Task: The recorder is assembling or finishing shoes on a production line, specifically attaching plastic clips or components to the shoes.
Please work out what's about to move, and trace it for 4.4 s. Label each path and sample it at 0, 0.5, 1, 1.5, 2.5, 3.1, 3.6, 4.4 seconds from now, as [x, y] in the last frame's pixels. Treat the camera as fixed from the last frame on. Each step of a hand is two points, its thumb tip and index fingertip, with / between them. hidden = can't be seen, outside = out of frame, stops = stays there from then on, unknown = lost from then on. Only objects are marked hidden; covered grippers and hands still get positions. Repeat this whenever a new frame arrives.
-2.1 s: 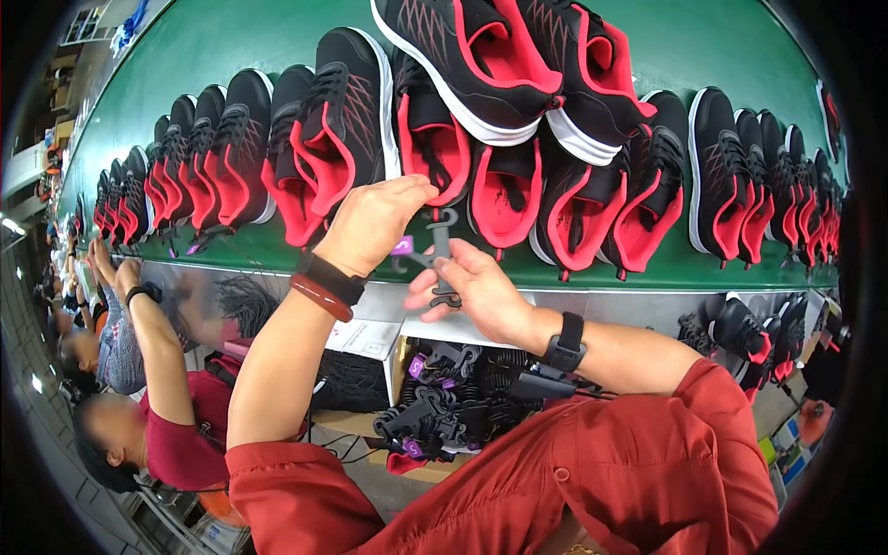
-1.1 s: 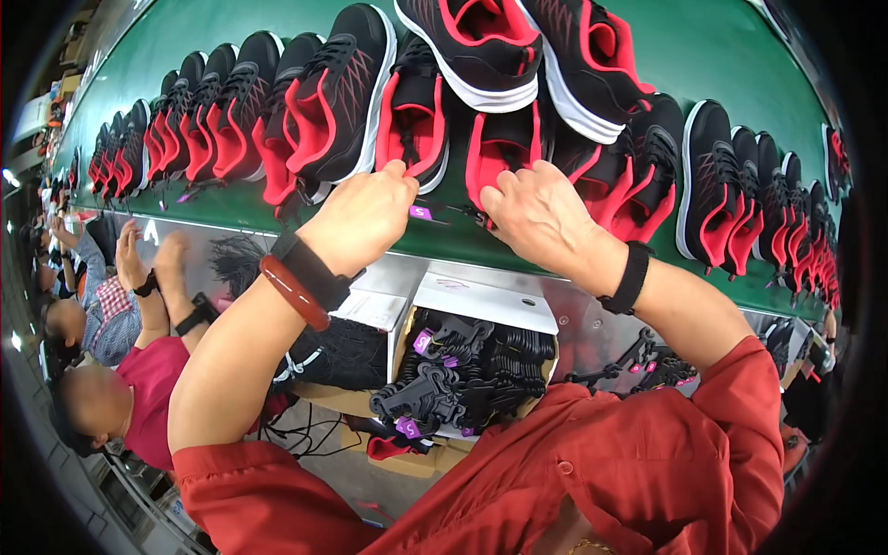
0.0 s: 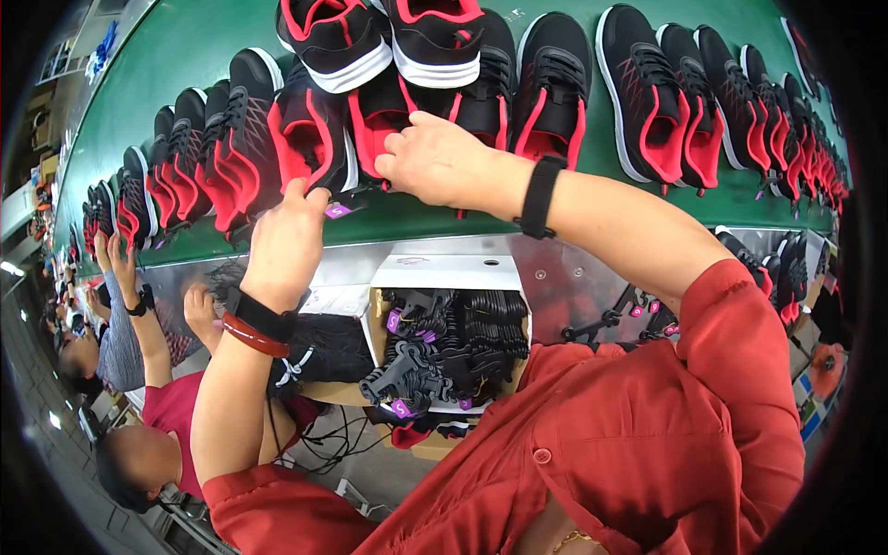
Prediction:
black and red sneaker: [333, 39] [333, 39] [333, 39] [333, 39] [267, 86] [175, 106] [187, 122] [159, 112]
black and red sneaker: [437, 39] [437, 39] [437, 39] [437, 39] [437, 39] [437, 39] [437, 39] [270, 37]
black and red sneaker: [311, 136] [306, 147] [290, 154] hidden hidden hidden hidden hidden
black and red sneaker: [384, 118] [376, 114] [340, 139] stops
black plastic shoe hanger: [358, 197] [345, 226] [307, 225] [307, 225] [307, 225] hidden hidden hidden
black plastic shoe hanger: hidden hidden [638, 290] [614, 306] [578, 284] [327, 152] [338, 157] hidden
left hand: [311, 219]/[315, 204] [302, 233]/[319, 208] [255, 212]/[282, 169] [241, 123]/[231, 90] [259, 120]/[249, 92] [281, 156]/[282, 136] [287, 172]/[292, 149] [241, 152]/[238, 128]
right hand: [397, 187]/[399, 170] [381, 187]/[379, 177] [654, 252]/[651, 246] [621, 288]/[621, 284] [594, 295]/[595, 291] [350, 152]/[345, 159] [359, 154]/[355, 162] [305, 95]/[286, 78]

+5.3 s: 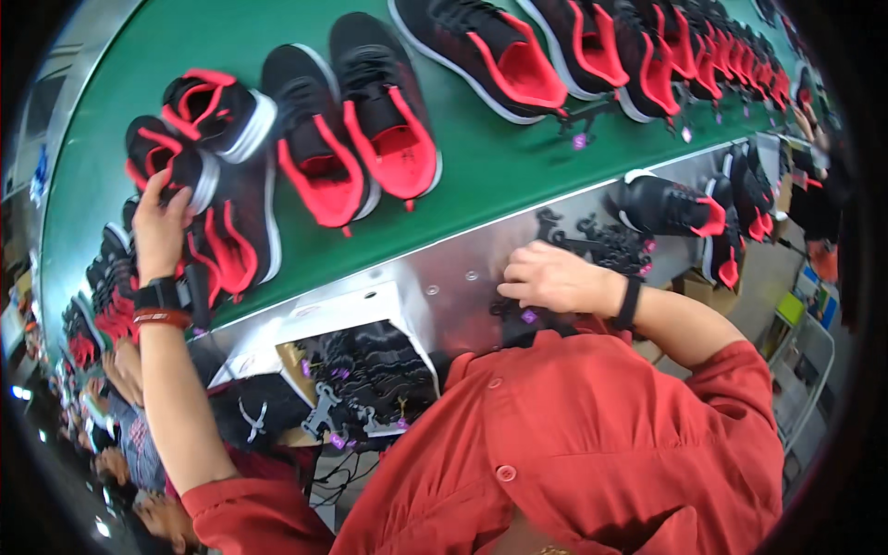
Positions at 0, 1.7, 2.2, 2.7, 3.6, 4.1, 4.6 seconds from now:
black and red sneaker: [166, 160] [128, 197] [125, 199] [123, 204] [126, 189] [128, 188] [104, 159]
black and red sneaker: [218, 114] [182, 129] [182, 100] [180, 84] [165, 86] [170, 77] [152, 119]
black plastic shoe hanger: hidden [143, 228] [140, 215] [138, 218] [121, 219] [134, 218] [100, 224]
left hand: [182, 191]/[171, 170] [160, 241]/[153, 195] [151, 236]/[157, 217] [150, 241]/[157, 220] [132, 241]/[146, 223] [140, 233]/[148, 216] [112, 262]/[93, 228]
right hand: [527, 299]/[516, 294] [196, 162]/[175, 155] [180, 178]/[181, 141] [174, 182]/[173, 148] [160, 180]/[161, 140] [180, 186]/[178, 153] [165, 127]/[135, 125]

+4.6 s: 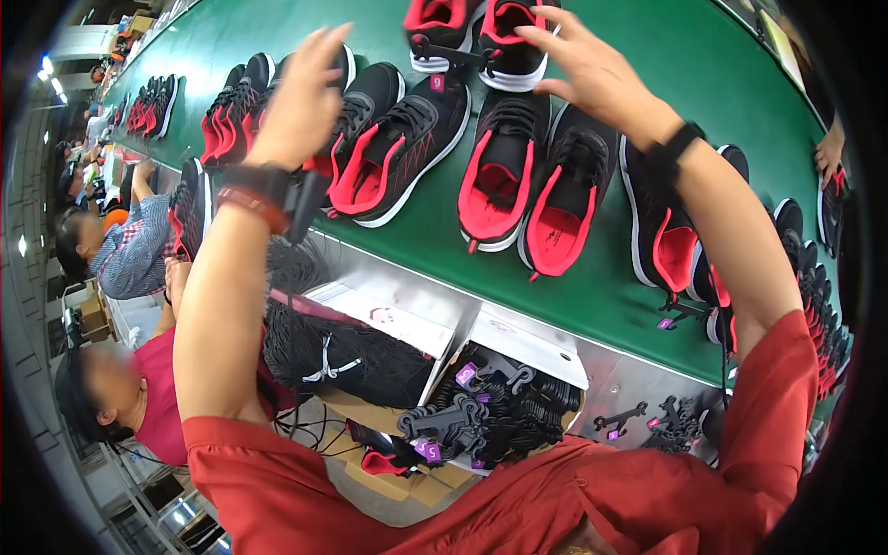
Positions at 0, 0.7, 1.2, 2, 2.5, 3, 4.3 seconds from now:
black and red sneaker: [516, 39] [499, 30] stops
black and red sneaker: [354, 122] [334, 128] [305, 141] [683, 205] [619, 164] [589, 154] [597, 168]
black and red sneaker: [409, 153] [385, 147] [340, 170] [642, 156] stops
black and red sneaker: [502, 169] [469, 157] [750, 187] [704, 217] stops
black and red sneaker: [569, 191] [551, 162] [815, 318] [774, 231] stops
black plastic shoe hanger: [620, 420] [620, 420] [620, 420] [625, 425] [613, 396] [629, 316] [636, 307]
left hand: [335, 93]/[352, 41] [332, 231]/[341, 183] [256, 201]/[238, 190] [626, 265]/[684, 213] [581, 273]/[603, 265] [576, 298]/[599, 281] [585, 273]/[611, 252]
right hand: [542, 69]/[527, 32] [464, 258]/[481, 220] unknown

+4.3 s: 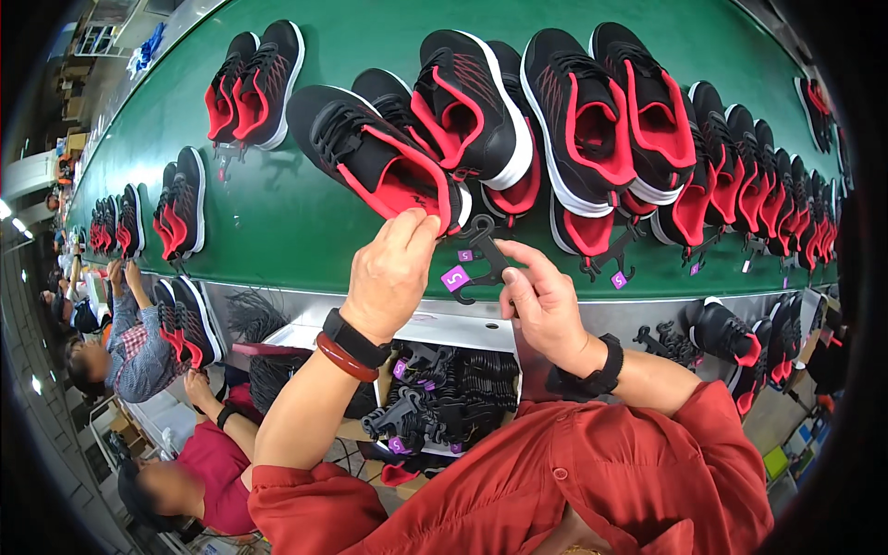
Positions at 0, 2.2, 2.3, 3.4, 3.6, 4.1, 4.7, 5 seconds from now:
black and red sneaker: [377, 160] [250, 200] [272, 180] [245, 185] stops
black and red sneaker: [469, 108] [312, 186] [282, 164] stops
black and red sneaker: [576, 122] [576, 122] [562, 121] [444, 121] [439, 122] [418, 241] stops
black and red sneaker: [644, 111] [644, 111] [634, 110] [555, 103] [552, 98] [507, 127] stops
black plastic shoe hanger: [480, 261] [263, 261] [264, 260] [283, 241] [283, 241] hidden hidden hidden
black plastic shoe hanger: hidden hidden hidden hidden hidden hidden [474, 398] [499, 432]
left hand: [427, 247]/[433, 221] [234, 260]/[257, 232] [245, 268]/[274, 241] [459, 252]/[473, 234] [456, 251]/[469, 233] [356, 340]/[361, 322] [464, 454]/[448, 440] [486, 452]/[467, 424]
right hand: [505, 275]/[496, 244] [294, 198]/[256, 181] [401, 186]/[373, 159] [594, 227]/[584, 207] [591, 225]/[582, 205] [582, 223]/[568, 178] [482, 411]/[472, 392] [508, 411]/[504, 395]

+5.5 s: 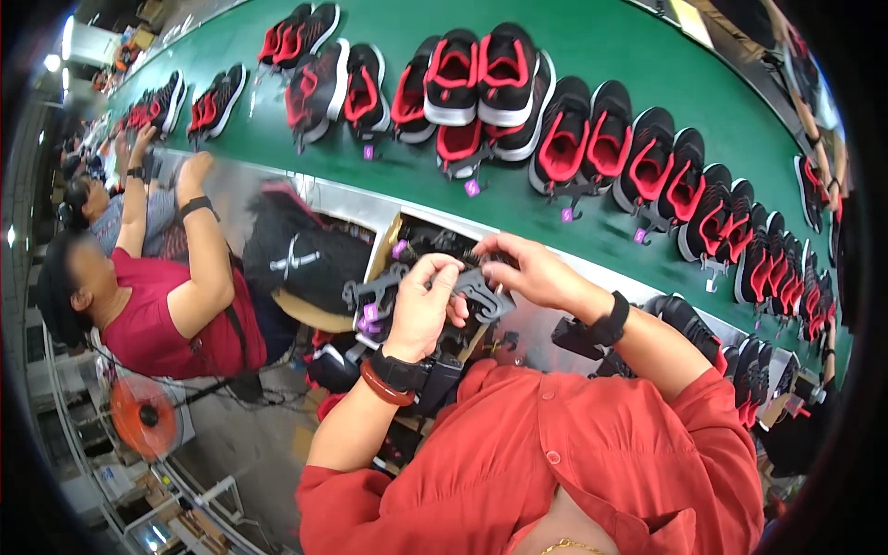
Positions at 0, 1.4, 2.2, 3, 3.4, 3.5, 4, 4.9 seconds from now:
black and red sneaker: [452, 78] [452, 78] [447, 68] [447, 69] [461, 70] [456, 70] [426, 70] [410, 56]
black and red sneaker: [506, 75] [506, 75] [506, 75] [506, 75] [506, 75] [506, 75] [479, 55] [466, 48]
black plastic shoe hanger: [475, 291] [475, 149] [446, 157] [474, 139] [484, 157] [480, 154] [454, 92] [446, 69]
black plastic shoe hanger: hidden [502, 147] [471, 161] [501, 149] [512, 144] [522, 131] [502, 75] [484, 74]
left hand: [453, 267]/[458, 265] [439, 109]/[444, 91] [443, 123]/[455, 101] [450, 130]/[453, 107] [463, 144]/[492, 113] [462, 146]/[479, 117] [433, 110]/[434, 99] [424, 80]/[424, 76]
right hand: [486, 277]/[480, 252] [490, 142]/[489, 146] [457, 165]/[460, 160] [494, 144]/[496, 144] [504, 143]/[502, 140] [523, 126]/[516, 116] [495, 78]/[489, 59] [476, 77]/[475, 58]

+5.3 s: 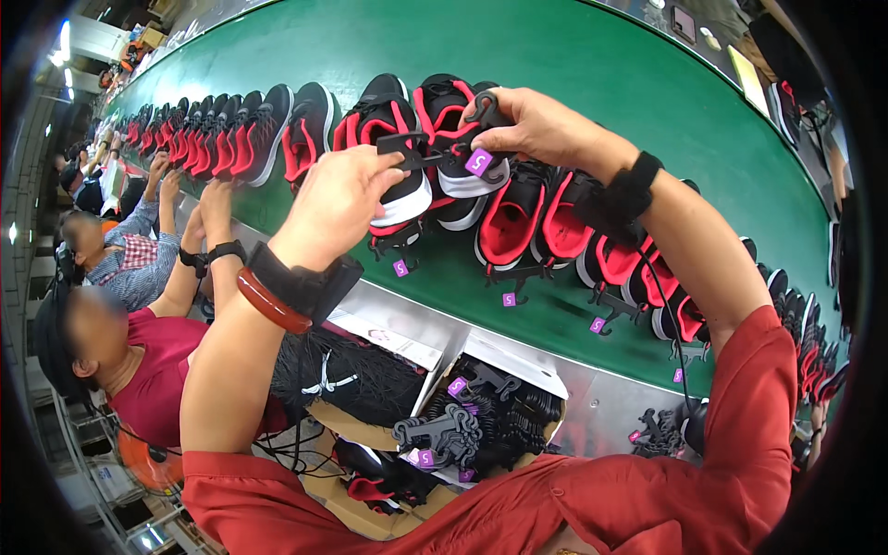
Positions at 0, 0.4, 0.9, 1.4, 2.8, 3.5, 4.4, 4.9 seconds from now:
black and red sneaker: [388, 139] [364, 156] [385, 160] hidden hidden hidden hidden hidden
black and red sneaker: [455, 132] [436, 152] [430, 172] hidden hidden hidden hidden hidden
black and red sneaker: hidden hidden [712, 430] [712, 430] [731, 428] [733, 426] [742, 420] [745, 419]
black and red sneaker: hidden hidden [724, 469] [724, 469] [729, 438] [729, 430] [729, 430] [736, 424]
black plastic shoe hanger: [409, 150] [336, 150] [380, 259] hidden hidden hidden hidden hidden
black plastic shoe hanger: [486, 132] [426, 121] [770, 219] [796, 401] [706, 491] [699, 484] [697, 489] [718, 473]
left hand: [392, 172]/[398, 163] [329, 168]/[349, 145] [358, 246]/[387, 217] [573, 370]/[613, 342] [714, 457]/[715, 456] [702, 468]/[715, 466] [702, 473]/[715, 467] [711, 466]/[715, 460]
right hand: [475, 144]/[467, 125] [427, 147]/[432, 118] [762, 234]/[759, 238] [795, 407]/[795, 397] [705, 495]/[709, 495] [702, 486]/[694, 487] [725, 490]/[730, 484] [720, 479]/[728, 478]

